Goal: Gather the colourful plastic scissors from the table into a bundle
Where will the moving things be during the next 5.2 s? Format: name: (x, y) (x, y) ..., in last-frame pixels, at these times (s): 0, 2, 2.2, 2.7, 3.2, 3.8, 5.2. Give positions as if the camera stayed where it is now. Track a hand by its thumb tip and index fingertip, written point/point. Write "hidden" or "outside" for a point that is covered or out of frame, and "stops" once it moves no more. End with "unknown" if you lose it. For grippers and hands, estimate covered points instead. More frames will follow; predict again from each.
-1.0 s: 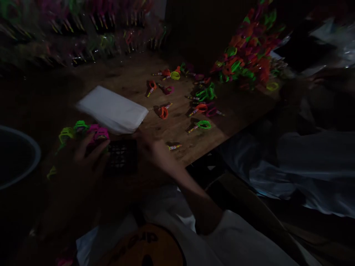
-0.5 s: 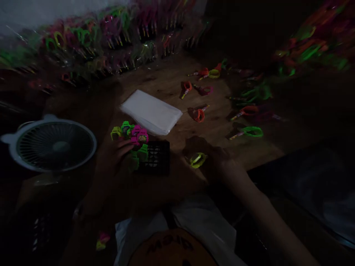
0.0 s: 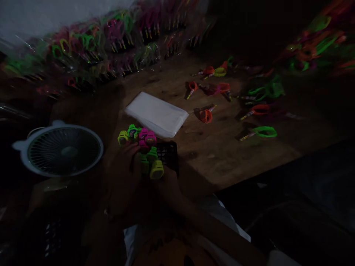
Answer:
bundle of colourful plastic toys in a black holder: (145, 148) (142, 152) (142, 153) (141, 152) (144, 153) (143, 153) (130, 154)
yellow plastic loop toy: (157, 170) (146, 177) (145, 180) (145, 181) (144, 184) (145, 182) (106, 180)
pink plastic loop toy: (222, 89) (186, 141) (173, 142) (166, 137) (155, 142) (156, 141) (147, 139)
orange plastic loop toy: (206, 116) (206, 116) (206, 116) (206, 116) (191, 130) (171, 149) hidden
left hand: (137, 155)/(141, 146) (143, 171)/(144, 156) (136, 165)/(141, 154) (140, 154)/(142, 146) (140, 155)/(140, 146) (138, 155)/(139, 149) (150, 164)/(154, 160)
right hand: (149, 172)/(149, 172) (184, 140)/(178, 136) (163, 150)/(162, 145) (154, 147)/(154, 144) (174, 152)/(164, 142) (164, 159)/(165, 147) (194, 150)/(194, 145)

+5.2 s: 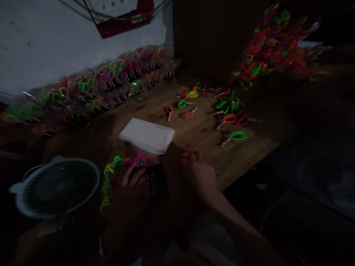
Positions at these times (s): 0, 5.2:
bundle of colourful plastic toys in a black holder: (126, 177) (115, 186)
yellow plastic loop toy: (105, 206) (96, 219)
pink plastic loop toy: (140, 160) (131, 163)
orange plastic loop toy: (188, 115) (168, 139)
left hand: (146, 184)/(149, 179) (140, 199)/(141, 183)
right hand: (183, 164)/(183, 159) (167, 149)/(167, 149)

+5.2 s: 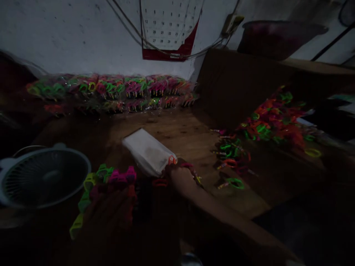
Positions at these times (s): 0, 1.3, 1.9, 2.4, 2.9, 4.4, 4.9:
bundle of colourful plastic toys in a black holder: (108, 194) (101, 200) (103, 199) (100, 201) (101, 202) (97, 204) (99, 203)
yellow plastic loop toy: (77, 227) (65, 233) (66, 230) (65, 233) (66, 228) (62, 233) (66, 232)
pink plastic loop toy: (131, 174) (123, 178) (124, 177) (122, 178) stops
orange plastic loop toy: (160, 183) (137, 214) (123, 219) (116, 220) (113, 226) hidden hidden
orange plastic loop toy: (172, 162) (163, 181) (163, 181) (163, 181) (134, 200) hidden (123, 202)
yellow plastic loop toy: hidden (194, 192) (194, 192) (194, 192) (194, 192) (194, 192) (150, 189)
left hand: (127, 218)/(134, 200) (114, 212)/(121, 200) (116, 213)/(122, 199) (124, 218)/(122, 192) (107, 200)/(113, 188) (122, 218)/(130, 206) (111, 212)/(118, 192)
right hand: (168, 171)/(167, 171) (135, 217)/(136, 209) (118, 232)/(113, 228) (176, 180)/(171, 175) (122, 208)/(123, 204) unknown

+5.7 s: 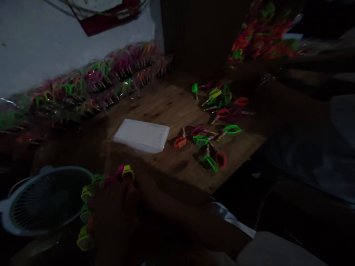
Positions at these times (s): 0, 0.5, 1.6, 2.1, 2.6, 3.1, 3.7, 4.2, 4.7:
bundle of colourful plastic toys in a black holder: (108, 201) (107, 203) (108, 200) (107, 200) (108, 202) (106, 204) (113, 195) (112, 193) (113, 192)
yellow plastic loop toy: (85, 239) (84, 244) (83, 233) (82, 231) (83, 235) (82, 243) (92, 229) (91, 230) (92, 227)
yellow plastic loop toy: (128, 173) (129, 177) (122, 174) (120, 174) (122, 176) (125, 177) (131, 167) hidden hidden
orange plastic loop toy: (180, 142) (180, 142) (141, 163) (144, 165) (145, 160) (133, 171) (136, 161) stops
green plastic loop toy: (201, 140) (201, 140) (201, 140) (201, 140) (201, 140) (201, 140) (179, 150) (154, 161) (150, 170)
left hand: (131, 188)/(131, 178) (131, 193)/(135, 176) (122, 189)/(121, 172) (122, 190)/(121, 172) (122, 190)/(121, 172) (128, 190)/(128, 171) (133, 175)/(132, 164) (132, 177)/(133, 166) (131, 177)/(133, 167)
right hand: (132, 183)/(132, 187) (178, 143)/(172, 133) (136, 177)/(135, 172) (137, 179)/(137, 177) (137, 174)/(139, 170) (136, 177)/(131, 175) (197, 143)/(188, 138) (169, 159)/(162, 155) (141, 184)/(140, 178)

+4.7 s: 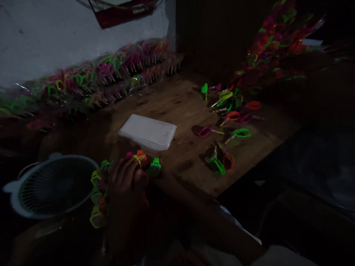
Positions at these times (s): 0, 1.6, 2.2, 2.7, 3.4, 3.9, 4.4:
bundle of colourful plastic toys in a black holder: (119, 185) (120, 185) (121, 184) (118, 183) (120, 181) (124, 174) (117, 177)
yellow plastic loop toy: (98, 217) (98, 218) (98, 215) (98, 218) (98, 212) (101, 199) (95, 206)
green plastic loop toy: (155, 167) (148, 173) hidden hidden hidden hidden hidden
green plastic loop toy: (218, 166) (193, 164) (155, 185) hidden hidden hidden hidden
orange plastic loop toy: (229, 162) (229, 162) (229, 162) (229, 162) (181, 159) (165, 160) (151, 160)
left hand: (138, 172)/(139, 163) (144, 174)/(147, 160) (145, 173)/(147, 161) (153, 181)/(153, 166) (152, 177)/(151, 160) (152, 176)/(147, 151) (156, 165)/(153, 150)
right hand: (145, 180)/(145, 174) (206, 154)/(196, 152) (149, 197)/(149, 201) (169, 190)/(158, 191) (174, 168)/(172, 164) unknown

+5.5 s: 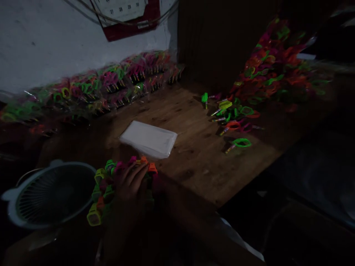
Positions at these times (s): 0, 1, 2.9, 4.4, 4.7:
bundle of colourful plastic toys in a black holder: (122, 188) (117, 181) (118, 190) (126, 187) (121, 189)
yellow plastic loop toy: (94, 216) hidden (93, 221) (102, 211) (98, 216)
green plastic loop toy: (241, 143) (241, 143) (241, 143) (161, 177) hidden
bunch of green, yellow and pink loop toys: (233, 116) hidden (186, 131) stops
left hand: (144, 181)/(148, 166) (155, 185)/(157, 174) (163, 195)/(159, 179) (159, 197)/(155, 179) (154, 191)/(168, 174)

